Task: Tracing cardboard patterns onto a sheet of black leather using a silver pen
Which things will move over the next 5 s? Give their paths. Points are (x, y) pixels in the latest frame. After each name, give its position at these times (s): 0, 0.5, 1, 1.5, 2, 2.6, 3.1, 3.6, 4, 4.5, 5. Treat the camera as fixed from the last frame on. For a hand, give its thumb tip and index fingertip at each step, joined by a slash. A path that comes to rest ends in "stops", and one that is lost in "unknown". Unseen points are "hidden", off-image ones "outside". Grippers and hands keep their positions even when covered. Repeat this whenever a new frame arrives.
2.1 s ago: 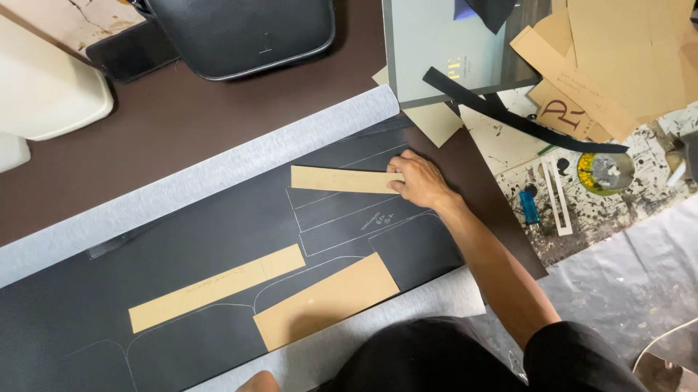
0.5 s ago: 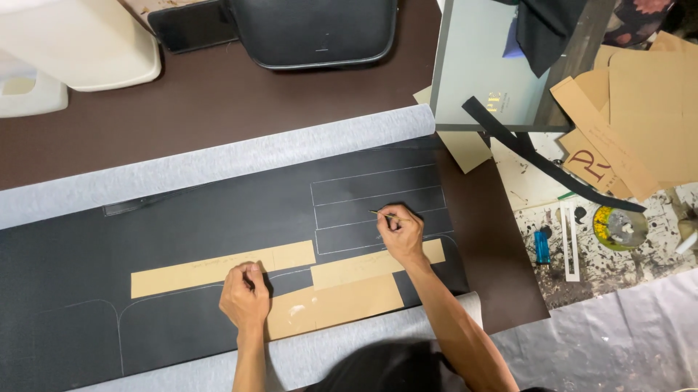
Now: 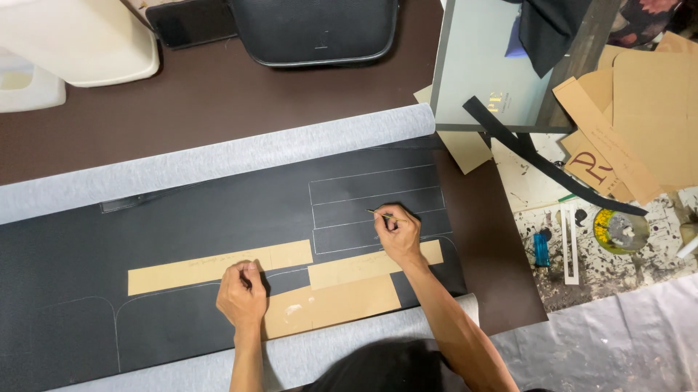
silver pen: (378, 213) (379, 212) (382, 211) (384, 212) (389, 208) (393, 206) (375, 193) (373, 191) (375, 190) (377, 191) (381, 189)
right hand: (379, 216)/(377, 215) (380, 215)/(378, 214) (383, 213)/(382, 215) (387, 214)/(386, 216) (391, 210)/(389, 213) (393, 207)/(392, 209) (373, 194)/(372, 198) (371, 191)/(371, 196) (374, 191)/(373, 196) stops

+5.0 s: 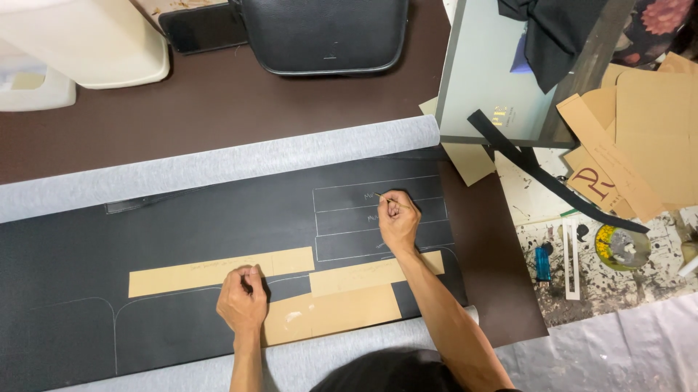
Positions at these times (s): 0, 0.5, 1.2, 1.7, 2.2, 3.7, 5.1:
short cardboard strip pattern: (376, 273) (376, 273) (376, 273) (376, 273) (376, 273) (366, 269) (601, 167)
silver pen: (386, 198) (388, 199) (395, 198) (394, 200) (392, 197) hidden (530, 218)
right hand: (384, 200)/(382, 205) (388, 200)/(386, 203) (394, 198)/(392, 201) (393, 199)/(391, 202) (391, 197)/(389, 201) (405, 282)/(401, 257) (556, 219)/(531, 213)

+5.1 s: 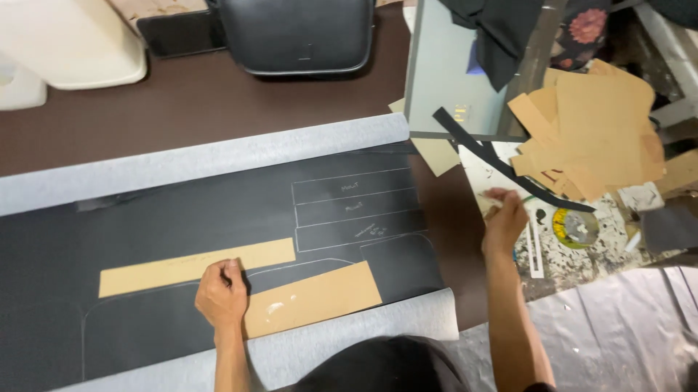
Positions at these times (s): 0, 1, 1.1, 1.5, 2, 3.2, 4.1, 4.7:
silver pen: (491, 198) (328, 301) (329, 299) (275, 305) hidden hidden hidden hidden
left hand: (232, 262)/(231, 268) (205, 272)/(217, 273) (187, 289)/(197, 287) (164, 327)/(158, 309) (173, 313)/(155, 287) stops
right hand: (512, 197)/(491, 193) (326, 311)/(328, 289) (326, 310)/(328, 288) (272, 308)/(275, 273) (261, 298)/(277, 263) stops

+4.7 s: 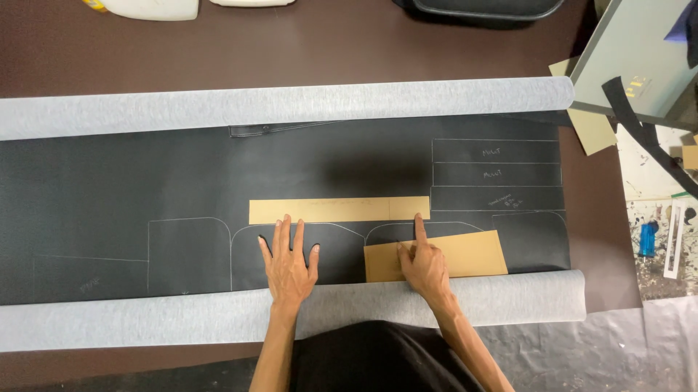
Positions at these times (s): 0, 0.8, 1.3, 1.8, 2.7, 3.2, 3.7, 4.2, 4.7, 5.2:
left hand: (317, 246)/(302, 222) (318, 245)/(302, 221) (318, 245)/(303, 221) (318, 246)/(303, 221) (335, 248)/(319, 221) (339, 246)/(323, 216) (339, 246)/(323, 217) (338, 243)/(323, 215) (335, 213)/(298, 204) (336, 213)/(279, 199)

